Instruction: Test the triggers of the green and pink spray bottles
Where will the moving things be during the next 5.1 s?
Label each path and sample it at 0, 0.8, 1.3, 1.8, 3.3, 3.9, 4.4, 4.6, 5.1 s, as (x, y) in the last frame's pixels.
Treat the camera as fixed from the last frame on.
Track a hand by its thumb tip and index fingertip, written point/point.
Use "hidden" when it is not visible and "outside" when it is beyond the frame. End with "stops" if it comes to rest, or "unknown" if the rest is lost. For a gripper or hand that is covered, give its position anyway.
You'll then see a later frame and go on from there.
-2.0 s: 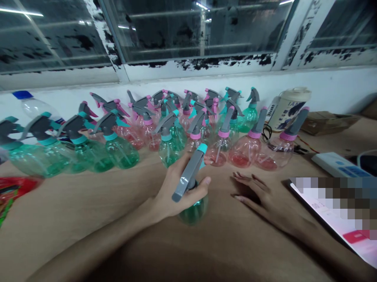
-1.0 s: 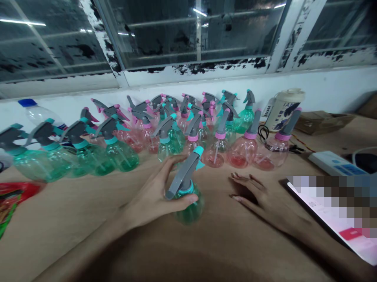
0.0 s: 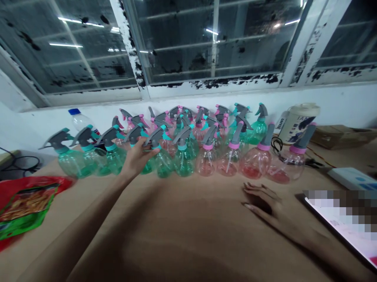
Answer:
green spray bottle with grey trigger head: (184, 154) (184, 154) (185, 154) (184, 180) (210, 204) (206, 201) (203, 200) (204, 202) (206, 199)
left hand: (159, 149)/(156, 142) (160, 168)/(157, 158) (194, 159)/(190, 146) (187, 189)/(190, 173) (224, 196)/(227, 179) (217, 190)/(223, 191) (217, 186)/(218, 180) (220, 188)/(217, 185) (219, 185)/(211, 187)

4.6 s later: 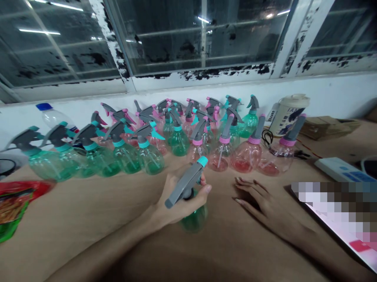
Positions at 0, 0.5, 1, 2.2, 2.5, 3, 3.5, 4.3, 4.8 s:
left hand: (207, 187)/(205, 184) (206, 184)/(198, 187) (205, 184)/(204, 172) (206, 183)/(205, 177) (208, 185)/(202, 183) (208, 185)/(202, 181) (206, 183)/(200, 184) (207, 180)/(204, 180) (200, 185)/(194, 152)

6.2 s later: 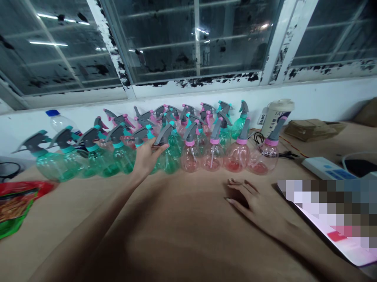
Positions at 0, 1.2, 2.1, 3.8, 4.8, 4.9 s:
pink spray bottle with grey trigger head: (190, 151) (190, 151) (190, 151) hidden (204, 204) (204, 205)
left hand: (168, 146)/(165, 145) (171, 159)/(154, 135) (173, 174)/(170, 159) unknown

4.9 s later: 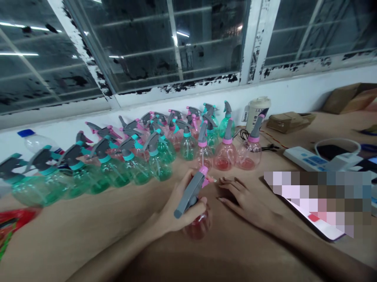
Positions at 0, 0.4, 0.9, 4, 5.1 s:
pink spray bottle with grey trigger head: (195, 211) (195, 210) (195, 206) (192, 201) hidden
left hand: (203, 200)/(210, 177) (203, 198)/(210, 175) (203, 190)/(206, 181) (199, 185)/(201, 169) unknown
right hand: (223, 200)/(219, 189) (223, 200)/(218, 189) (224, 200)/(219, 190) (298, 211)/(315, 188) (296, 210)/(319, 190)

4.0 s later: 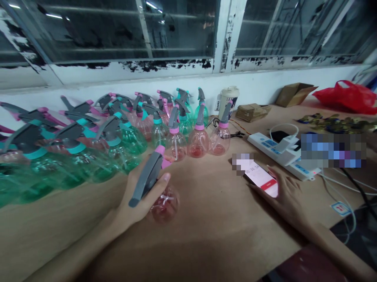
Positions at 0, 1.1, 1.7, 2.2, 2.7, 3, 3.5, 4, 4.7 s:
right hand: (256, 188)/(267, 167) (254, 187)/(270, 168) (226, 204)/(224, 185) (193, 192)/(190, 179) (192, 190)/(188, 176) (192, 191)/(188, 176) (197, 187)/(189, 180) (198, 186)/(190, 182) (177, 222)/(177, 183)

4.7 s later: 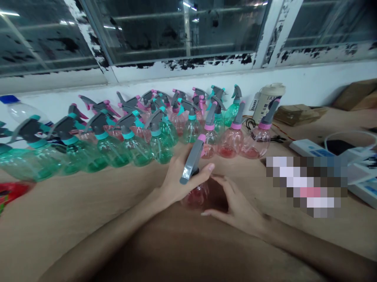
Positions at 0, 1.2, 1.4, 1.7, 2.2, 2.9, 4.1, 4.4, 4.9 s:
pink spray bottle with grey trigger head: (195, 181) (184, 142) (183, 138) stops
pink spray bottle with grey trigger head: (209, 136) (209, 136) (209, 136) (208, 138) (210, 139) (198, 198) (187, 182) (185, 178) (189, 172)
left hand: (211, 164)/(206, 152) (171, 188)/(173, 181) (171, 188)/(174, 182) (172, 188)/(174, 182) (172, 188)/(175, 184) (212, 199)/(203, 157) unknown
right hand: (207, 213)/(210, 176) (181, 157)/(189, 135) (180, 156)/(190, 133) (203, 152)/(203, 150) (203, 142)/(216, 134) (190, 231)/(204, 194) (218, 177)/(215, 165) (216, 176)/(214, 165) (218, 175)/(216, 160)

